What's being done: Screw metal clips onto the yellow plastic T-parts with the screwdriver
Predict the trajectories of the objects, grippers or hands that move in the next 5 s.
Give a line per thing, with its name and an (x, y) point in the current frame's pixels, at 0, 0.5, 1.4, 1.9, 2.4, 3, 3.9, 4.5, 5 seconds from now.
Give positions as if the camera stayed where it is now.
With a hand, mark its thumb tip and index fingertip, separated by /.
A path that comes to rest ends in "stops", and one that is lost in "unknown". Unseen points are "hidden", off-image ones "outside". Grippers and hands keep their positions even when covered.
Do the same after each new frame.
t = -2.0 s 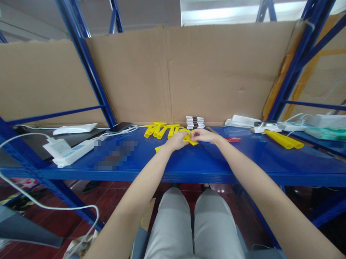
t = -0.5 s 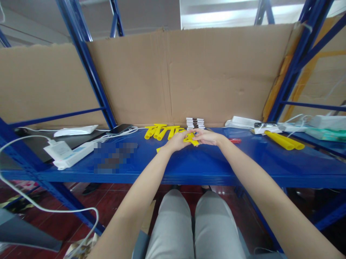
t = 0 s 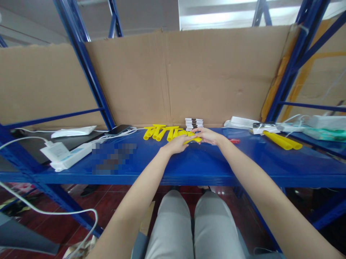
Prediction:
yellow plastic T-part: (188, 140) (183, 138) (182, 137) (181, 138) (181, 138) (181, 145) stops
left hand: (187, 145)/(197, 136) (186, 140)/(193, 132) (184, 139)/(190, 131) (185, 140)/(192, 132) (186, 140)/(192, 132) (189, 139)/(188, 131) (190, 138)/(192, 130) stops
right hand: (193, 137)/(190, 131) (205, 129)/(202, 127) (210, 135)/(205, 135) (208, 135)/(206, 135) (208, 136)/(207, 137) (196, 130)/(199, 129) (190, 130)/(194, 130) (189, 129)/(193, 128) (189, 131)/(192, 131)

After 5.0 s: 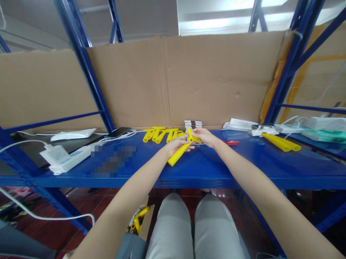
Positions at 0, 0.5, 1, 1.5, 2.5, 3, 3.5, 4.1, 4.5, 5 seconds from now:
red-handled screwdriver: (225, 143) (225, 143) (225, 143) (225, 143) (225, 143) (218, 144) (219, 143) (216, 128) (215, 129) (213, 130)
left hand: (191, 142)/(190, 133) (192, 143)/(192, 136) (193, 142)/(192, 139) (191, 143)/(191, 140) (185, 137)/(184, 134) (183, 135)/(181, 133) (182, 135)/(180, 132) (183, 136)/(181, 134) stops
right hand: (188, 133)/(191, 134) (187, 137)/(191, 136) (187, 139)/(189, 137) (187, 139)/(188, 138) (205, 123)/(203, 123) (217, 144)/(219, 142) (218, 143)/(220, 143) (214, 130)/(215, 129) stops

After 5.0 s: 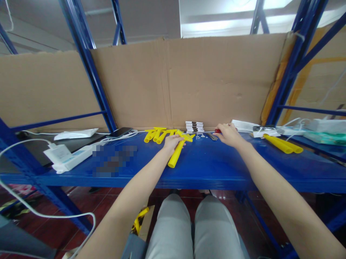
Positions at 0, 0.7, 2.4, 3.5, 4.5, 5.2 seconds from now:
yellow plastic T-part: (178, 148) (178, 148) (171, 144) stops
red-handled screwdriver: (214, 131) (214, 131) (209, 136) stops
left hand: (186, 138)/(183, 135) (186, 139)/(185, 137) (178, 140)/(179, 129) (177, 143)/(179, 133) (177, 140)/(178, 130) (177, 139)/(178, 128)
right hand: (214, 132)/(214, 131) (214, 132)/(215, 132) (209, 139)/(211, 139) (210, 140)/(213, 140) (209, 140)/(210, 138) (210, 138)/(211, 137)

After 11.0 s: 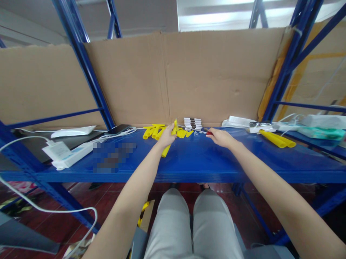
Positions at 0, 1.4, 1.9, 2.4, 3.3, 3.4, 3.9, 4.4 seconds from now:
red-handled screwdriver: (206, 132) (207, 132) (207, 132) (207, 132) (222, 137) stops
right hand: (207, 135)/(207, 135) (207, 134)/(208, 134) (207, 134)/(209, 133) (208, 134)/(209, 134) (224, 137)/(224, 138) stops

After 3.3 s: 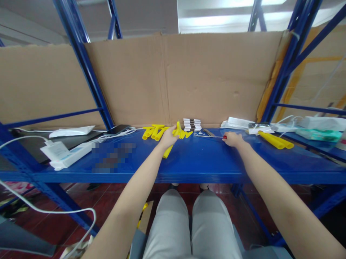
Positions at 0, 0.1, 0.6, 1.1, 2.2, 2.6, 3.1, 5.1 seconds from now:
yellow plastic T-part: (172, 142) (172, 143) (172, 143) (172, 143) (181, 148) (184, 147) (183, 144) (178, 142)
left hand: (180, 135)/(180, 126) (180, 135)/(179, 126) (181, 135)/(179, 126) (180, 136)/(179, 127) (189, 147)/(192, 135) (191, 142)/(189, 131) (191, 139)/(190, 143) (179, 134)/(182, 136)
right hand: (224, 138)/(223, 138) (223, 139)/(223, 139) (224, 139)/(224, 139) (223, 139)/(222, 138) (202, 138)/(199, 131) (202, 137)/(198, 136) (204, 135)/(203, 136) (193, 120)/(195, 120)

